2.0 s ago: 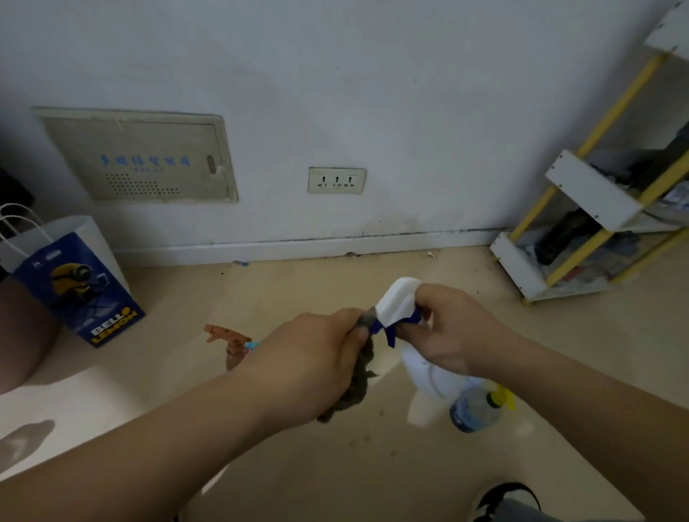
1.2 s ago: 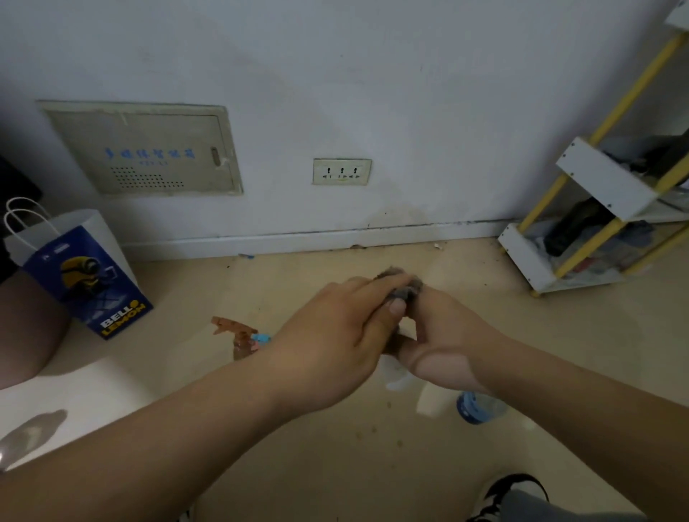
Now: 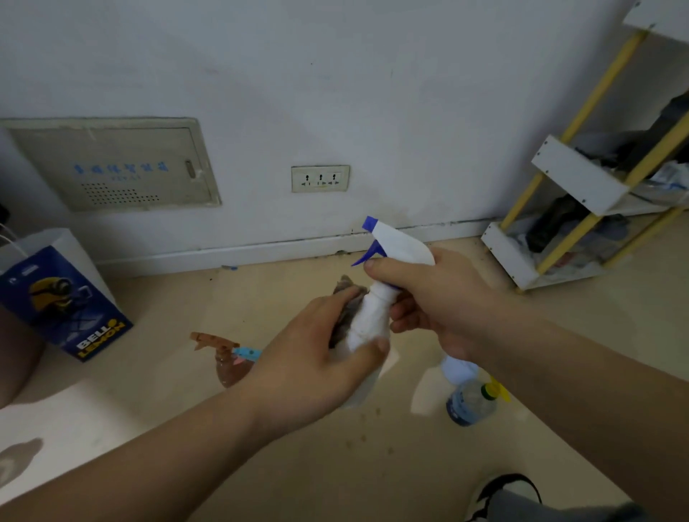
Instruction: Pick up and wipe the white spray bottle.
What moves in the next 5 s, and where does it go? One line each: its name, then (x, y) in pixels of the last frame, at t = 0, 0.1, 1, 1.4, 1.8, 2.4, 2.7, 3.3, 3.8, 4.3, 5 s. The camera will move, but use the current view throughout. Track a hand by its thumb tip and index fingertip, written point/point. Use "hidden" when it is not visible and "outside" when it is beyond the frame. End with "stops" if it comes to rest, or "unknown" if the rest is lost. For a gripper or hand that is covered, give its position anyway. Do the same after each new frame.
white spray bottle with blue trigger: (371, 317) (367, 328) (389, 295) (358, 328) (353, 321) (389, 305) (369, 312) (393, 299) (389, 315) (347, 322) (355, 306)
dark gray-brown cloth: (344, 307) (344, 316) (352, 294) (336, 309) (320, 312) (364, 298) (343, 306) (366, 309) (359, 293) (297, 291) (300, 315)
left hand: (386, 335)/(375, 286) (399, 365)/(378, 302) (387, 346)/(394, 292) (320, 287)/(338, 287) (312, 295)/(328, 299) (360, 323)/(368, 297) (349, 311)/(348, 286) (364, 334)/(368, 285) (351, 308)/(364, 301) (287, 290)/(308, 300) (288, 303)/(309, 300)
right hand: (367, 266)/(377, 272) (363, 269)/(372, 279) (373, 270)/(382, 292) (378, 286)/(380, 300) (385, 284)/(383, 296) (381, 289)/(379, 301) (387, 284)/(387, 296) (380, 293)/(399, 300) (375, 290)/(387, 310) (390, 287)/(405, 301) (403, 277)/(415, 297)

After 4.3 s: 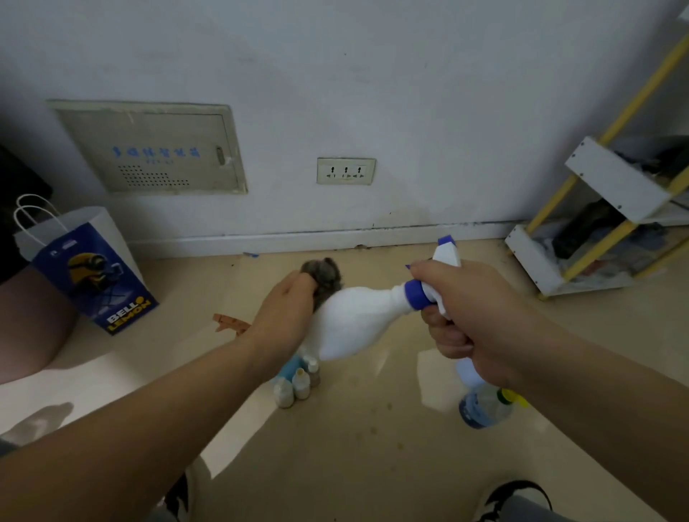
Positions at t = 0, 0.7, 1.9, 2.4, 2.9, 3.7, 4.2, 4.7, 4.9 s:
white spray bottle with blue trigger: (371, 312) (380, 297) (392, 308) (409, 315) (359, 383) (405, 325) (413, 344) (397, 307) (419, 303)
dark gray-brown cloth: (322, 279) (323, 303) (355, 297) (378, 323) (377, 333) (377, 331) (390, 350) (366, 314) (383, 323)
left hand: (312, 277)/(332, 288) (313, 290)/(332, 289) (351, 296)/(368, 297) (402, 344)/(391, 324) (384, 359)/(400, 345) (393, 356)/(394, 326) (382, 379)/(397, 311) (399, 345)/(376, 287) (375, 322)/(385, 286)
right hand: (416, 280)/(432, 295) (429, 271)/(442, 292) (410, 265)/(417, 287) (395, 266)/(403, 319) (397, 308)/(381, 248) (407, 279)/(424, 301) (396, 288)/(397, 324) (436, 260)/(419, 289) (435, 259)/(416, 292)

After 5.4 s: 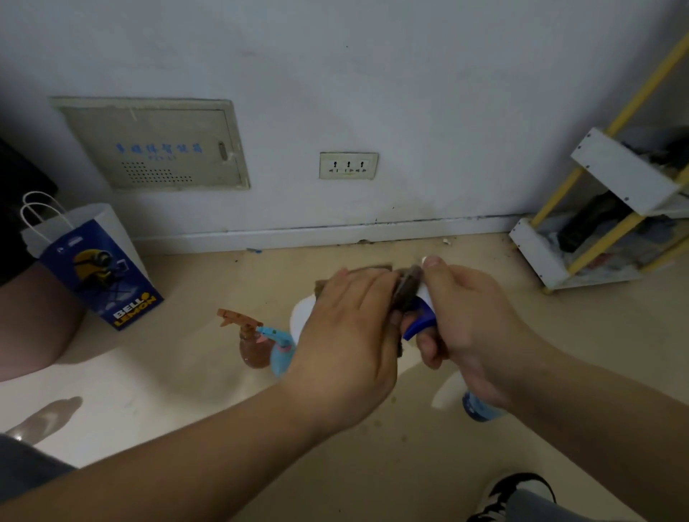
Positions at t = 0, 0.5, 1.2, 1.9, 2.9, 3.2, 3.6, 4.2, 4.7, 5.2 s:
white spray bottle with blue trigger: (415, 312) (375, 302) (374, 311) (363, 345) (368, 336) (375, 322) (408, 332) (368, 370) (393, 349) (411, 357)
dark gray-brown cloth: (396, 293) (315, 315) (338, 300) (335, 322) (327, 320) (322, 334) (393, 336) (341, 309) (383, 312) (389, 291)
left hand: (393, 312)/(404, 295) (311, 281)/(339, 286) (332, 277)/(347, 287) (345, 290)/(362, 305) (317, 301)/(334, 312) (314, 299)/(329, 309) (386, 326)/(400, 320) (339, 286)/(345, 308) (421, 340)/(401, 330) (432, 318)/(429, 308)
right hand: (432, 255)/(407, 289) (452, 244)/(428, 275) (430, 260)/(412, 291) (411, 262)/(406, 299) (422, 266)/(411, 301) (436, 256)/(424, 291) (417, 273)/(409, 311) (396, 283)/(397, 320) (403, 285)/(399, 331) (417, 308)/(416, 275)

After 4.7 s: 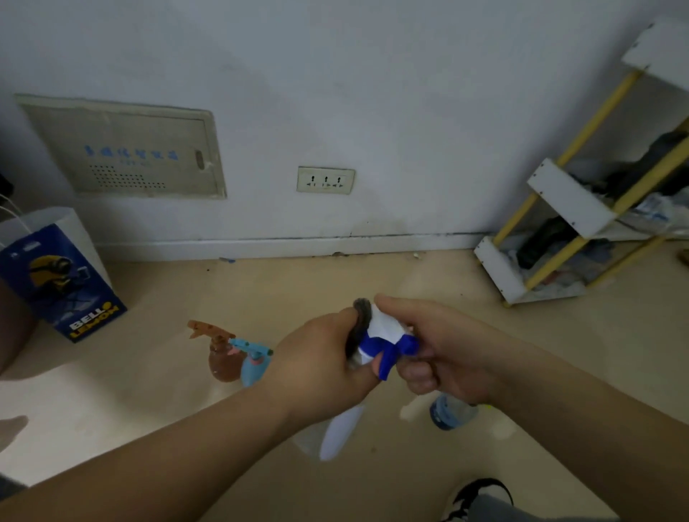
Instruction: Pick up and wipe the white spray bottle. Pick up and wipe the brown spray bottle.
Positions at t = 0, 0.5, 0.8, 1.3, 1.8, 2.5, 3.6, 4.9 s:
white spray bottle with blue trigger: (366, 361) (384, 368) (378, 369) (381, 336) (405, 321) (451, 368) (417, 383) hidden
brown translucent spray bottle: (223, 357) (223, 357) (223, 357) (223, 357) (223, 357) (223, 357) (223, 357) (210, 352)
dark gray-brown cloth: (357, 325) (364, 306) (349, 310) (354, 286) (386, 312) (359, 354) (365, 364) (171, 377)
left hand: (393, 352)/(374, 342) (403, 332)/(400, 322) (397, 342)/(399, 317) (358, 298)/(364, 311) (375, 325)/(383, 318) (356, 355)/(352, 359) (363, 361)/(362, 371) (165, 359)/(169, 363)
right hand: (377, 300)/(372, 344) (390, 322)/(389, 291) (380, 326)/(385, 278) (396, 279)/(404, 302) (400, 269)/(407, 301) (482, 324)/(486, 346) (424, 354)/(436, 354) (207, 341)/(221, 339)

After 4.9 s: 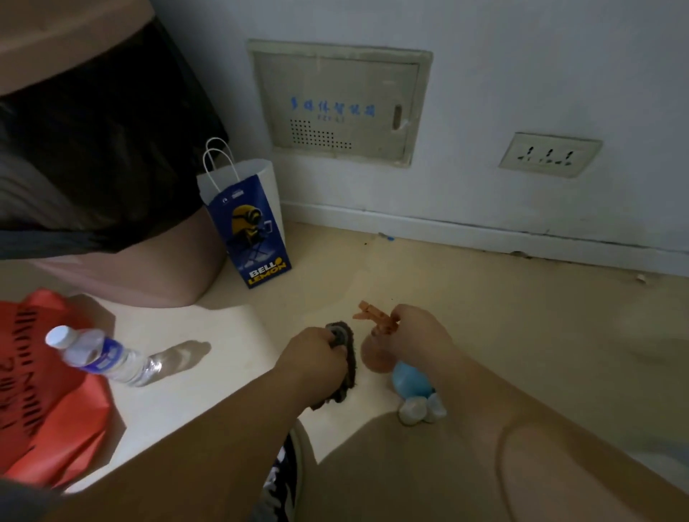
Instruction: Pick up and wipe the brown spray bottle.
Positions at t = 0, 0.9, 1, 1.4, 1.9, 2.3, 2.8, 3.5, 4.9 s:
brown translucent spray bottle: (379, 344) (547, 315) (630, 354) outside outside outside outside outside outside
dark gray-brown cloth: (340, 363) (464, 324) (505, 312) outside outside outside outside outside (652, 403)
left hand: (339, 341)/(338, 344) (448, 272)/(453, 322) (493, 259)/(494, 309) outside outside outside outside outside outside
right hand: (377, 330)/(391, 332) (606, 246)/(591, 259) outside outside outside outside outside outside outside

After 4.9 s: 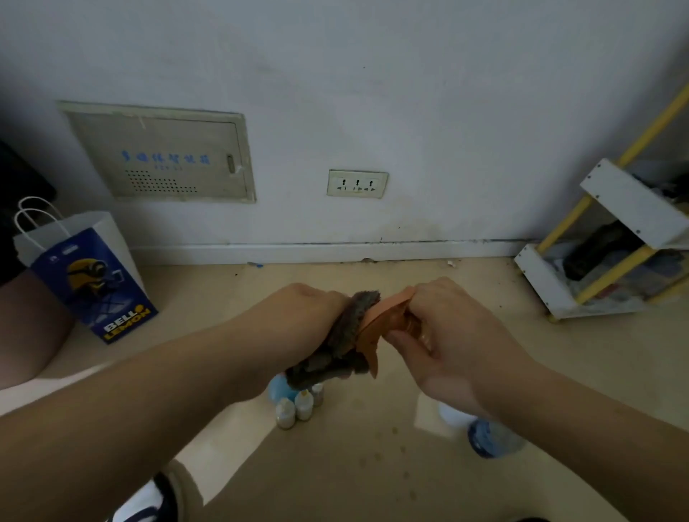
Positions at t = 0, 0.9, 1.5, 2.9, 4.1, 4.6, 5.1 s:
brown translucent spray bottle: (390, 323) (436, 401) (460, 392) (447, 402) (410, 373) (409, 386) (388, 338)
dark gray-brown cloth: (339, 344) (398, 285) (363, 247) (408, 297) (372, 312) (396, 350) (447, 457)
left hand: (352, 297)/(361, 330) (378, 311)/(399, 277) (358, 266)/(365, 235) (389, 293)/(409, 292) (380, 333)/(366, 332) (382, 390)/(381, 380) (439, 465)/(429, 458)
right hand: (385, 333)/(394, 329) (392, 311)/(411, 336) (407, 300)/(428, 331) (375, 336)/(373, 330) (376, 340)/(370, 339) (380, 342)/(372, 377) (418, 331)/(421, 334)

